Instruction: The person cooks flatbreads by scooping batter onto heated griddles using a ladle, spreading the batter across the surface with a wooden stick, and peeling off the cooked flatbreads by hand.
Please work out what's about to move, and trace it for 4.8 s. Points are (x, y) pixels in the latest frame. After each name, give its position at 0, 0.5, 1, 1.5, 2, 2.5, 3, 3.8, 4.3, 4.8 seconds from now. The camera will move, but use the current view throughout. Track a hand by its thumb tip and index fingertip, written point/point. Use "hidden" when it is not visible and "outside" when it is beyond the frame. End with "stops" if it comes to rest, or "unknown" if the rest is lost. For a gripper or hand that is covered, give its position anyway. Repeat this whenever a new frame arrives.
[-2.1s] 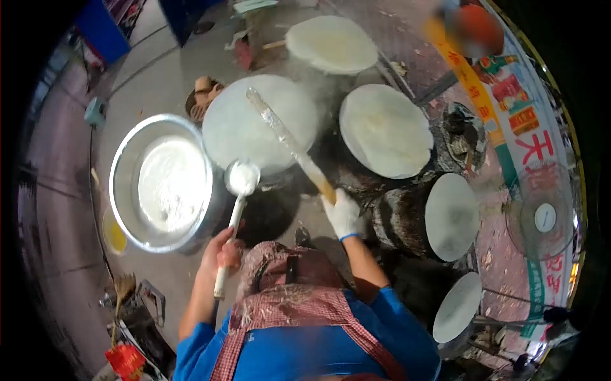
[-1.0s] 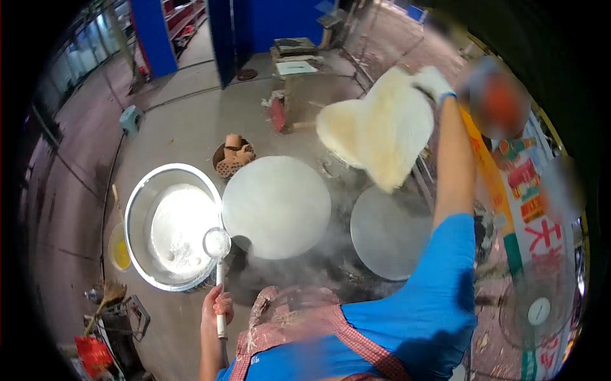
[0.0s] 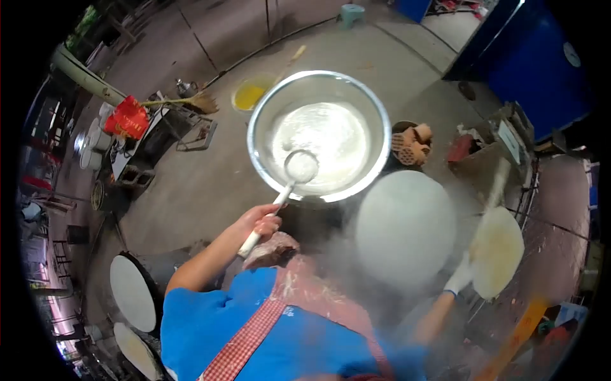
metal ladle with white handle: (284, 194) (286, 164) (286, 162) (224, 25) (365, 229) (428, 365) (454, 343) (421, 314) (400, 311) (366, 308)
long flat wooden stick: (493, 200) (328, 173) (312, 188) (374, 100) (372, 268) outside outside (435, 366) (443, 362) (436, 356)
left hand: (276, 205)/(284, 207) (285, 172)/(286, 171) (293, 156)/(289, 162) (211, 72)/(239, 48) (332, 241)/(338, 239) (418, 363)/(414, 366) (439, 338)/(456, 341) (390, 315)/(410, 307) (367, 323)/(385, 310) (336, 324)/(349, 309)
right hand: (464, 253)/(470, 252) (335, 199)/(344, 204) (310, 225)/(320, 229) (348, 203)/(356, 193) (341, 316)/(347, 308) outside outside (408, 376)/(408, 372) (415, 376)/(416, 372) (417, 379)/(412, 380)

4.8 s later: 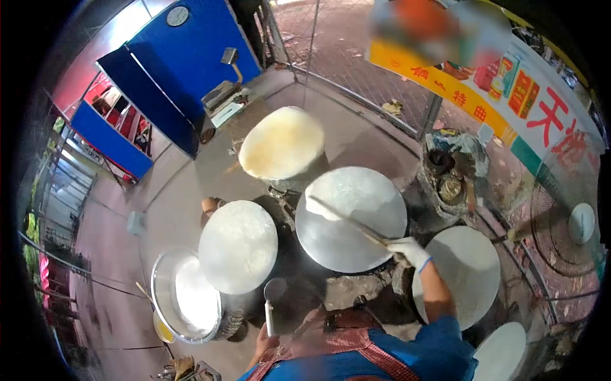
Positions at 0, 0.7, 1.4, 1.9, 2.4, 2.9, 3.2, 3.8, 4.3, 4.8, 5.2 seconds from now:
metal ladle with white handle: (270, 307) (267, 319) (261, 329) (243, 326) (222, 339) (234, 333) (243, 330) (263, 325) (249, 320) (249, 305) (287, 261)
long flat wooden stick: (350, 222) (343, 231) (333, 199) (389, 288) (340, 280) (311, 271) (353, 251) (390, 229) (397, 246) (366, 223) (393, 248)
left hand: (278, 336)/(269, 321) (279, 347)/(270, 336) (273, 354)/(262, 341) (242, 353)/(240, 337) (219, 360)/(221, 346) (227, 351)/(225, 357) (235, 349)/(233, 352) (255, 350)/(258, 341) (242, 342)/(241, 345) (241, 320)/(237, 329) (291, 274)/(286, 275)
right hand: (390, 241)/(392, 247) (390, 242)/(392, 246) (380, 218)/(384, 221) (398, 327)/(399, 321) (332, 317)/(341, 311) (339, 307)/(345, 304) (354, 299)/(361, 296) (389, 266)/(394, 264) (379, 276)/(379, 270) (388, 263)/(390, 263) (395, 286)/(399, 284)

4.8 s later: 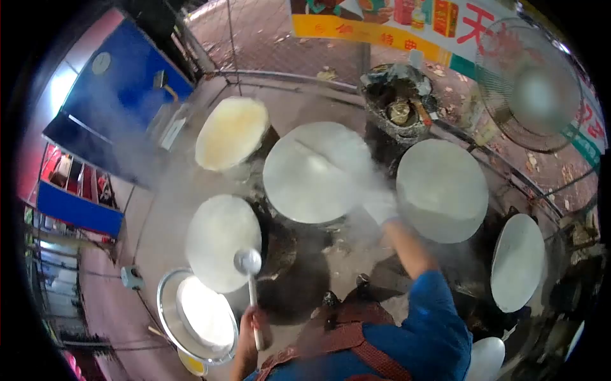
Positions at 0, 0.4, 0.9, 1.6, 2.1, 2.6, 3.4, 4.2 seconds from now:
metal ladle with white handle: (252, 288) (269, 221) (263, 274) (217, 351) (227, 338) (131, 367) (182, 350) outside
long flat wooden stick: (332, 165) (367, 177) (289, 228) (208, 333) (217, 338) (150, 338) (242, 359) outside
left hand: (251, 306)/(251, 316) (278, 233)/(274, 237) (269, 281)/(271, 282) (219, 350)/(221, 352) (231, 339)/(232, 343) (135, 371)/(135, 365) (184, 360)/(181, 360) outside/(474, 380)
right hand: (368, 194)/(371, 195) (385, 212)/(388, 210) (339, 258)/(340, 244) (213, 330)/(215, 324) (224, 341)/(228, 339) (179, 354)/(175, 347) outside outside

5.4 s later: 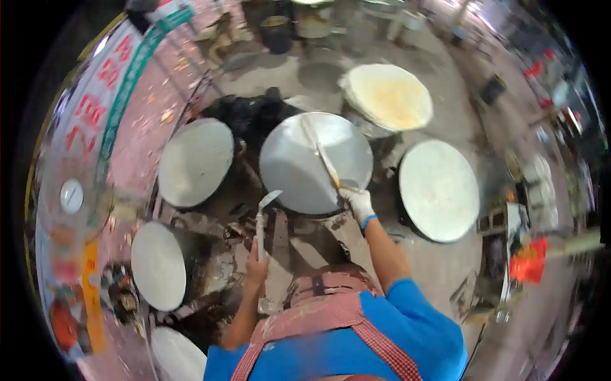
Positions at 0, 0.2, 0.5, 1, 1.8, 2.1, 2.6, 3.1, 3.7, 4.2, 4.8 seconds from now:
metal ladle with white handle: (261, 221) (253, 234) (256, 246) (260, 261) (268, 277) (263, 288) (265, 301) (266, 311) (243, 319) (247, 330) (269, 311)
long flat wooden stick: (324, 157) (349, 145) (328, 154) (321, 134) (319, 154) (305, 139) (292, 149) (295, 173) (305, 227) (341, 213) (332, 211)
left hand: (265, 259)/(254, 238) (268, 265)/(253, 246) (278, 274)/(257, 260) (284, 283)/(264, 276) (291, 291)/(268, 288) (291, 300)/(269, 297) (294, 310)/(272, 310) (291, 320)/(270, 319) (260, 335)/(249, 325) (258, 351)/(261, 346) (275, 337)/(278, 345)
right hand: (347, 189)/(346, 187) (360, 178)/(357, 177) (365, 169)/(361, 168) (359, 145)/(359, 150) (368, 156)/(367, 160) (353, 143)/(352, 145) (342, 139)/(340, 141) (349, 151)/(348, 153) (336, 254)/(336, 245) (360, 244)/(361, 236) (361, 232)/(363, 225)

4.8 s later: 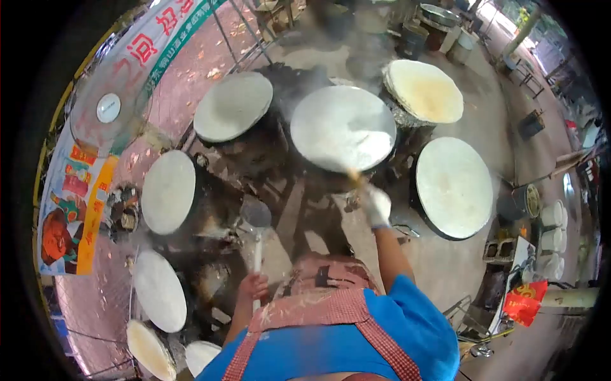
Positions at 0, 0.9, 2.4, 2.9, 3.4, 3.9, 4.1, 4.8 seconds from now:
metal ladle with white handle: (258, 245) (276, 234) (294, 179) (264, 197) (216, 219) (207, 210) (209, 205) (277, 193)
long flat wooden stick: (346, 167) (359, 140) (347, 162) (318, 138) (201, 135) (179, 100) (230, 16) (485, 102)
thin round flatbread: (233, 106) (233, 106) (233, 106) (233, 106) (233, 106) (228, 105) (248, 66) (426, 89)
left hand: (255, 274)/(254, 283) (276, 259)/(273, 265) (301, 192)/(303, 190) (267, 220)/(268, 212) (219, 226)/(220, 231) (207, 220)/(208, 223) (212, 213)/(211, 217) (268, 208)/(277, 205)
right hand: (369, 194)/(372, 189) (376, 162)/(377, 161) (372, 212)/(375, 198) (346, 180)/(349, 174) (236, 146)/(243, 141) (204, 101)/(208, 98) (242, 40)/(245, 42) (458, 109)/(456, 112)

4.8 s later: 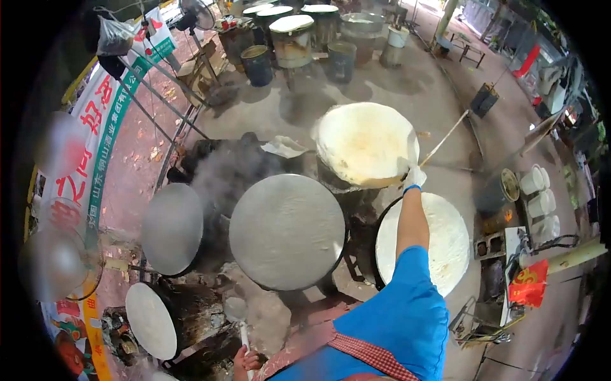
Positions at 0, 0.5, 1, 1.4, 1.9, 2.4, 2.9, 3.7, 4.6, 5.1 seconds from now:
metal ladle with white handle: (243, 331) (264, 349) (317, 367) (359, 369) outside (290, 371) (306, 356) (294, 365) outside outside
long flat wooden stick: (442, 141) (421, 192) (461, 321) (432, 331) (364, 300) (482, 166) (449, 109) (447, 118) outside outside
thin round flatbread: (425, 244) (425, 244) (425, 244) (425, 244) (423, 251) (459, 215) (486, 157) (362, 131) hidden hidden
left hand: (240, 348)/(247, 343) (261, 365)/(262, 376) (310, 377)/outside outside/(362, 374) outside (289, 380)/outside (306, 369)/(312, 364) (299, 378)/(303, 370) outside outside
right hand: (410, 162)/(409, 166) (431, 237)/(430, 239) (452, 357)/(456, 354) (448, 359)/(455, 351) (403, 308)/(407, 300) (500, 230)/(502, 224) (507, 137)/(505, 131) (419, 143)/(419, 150) outside outside

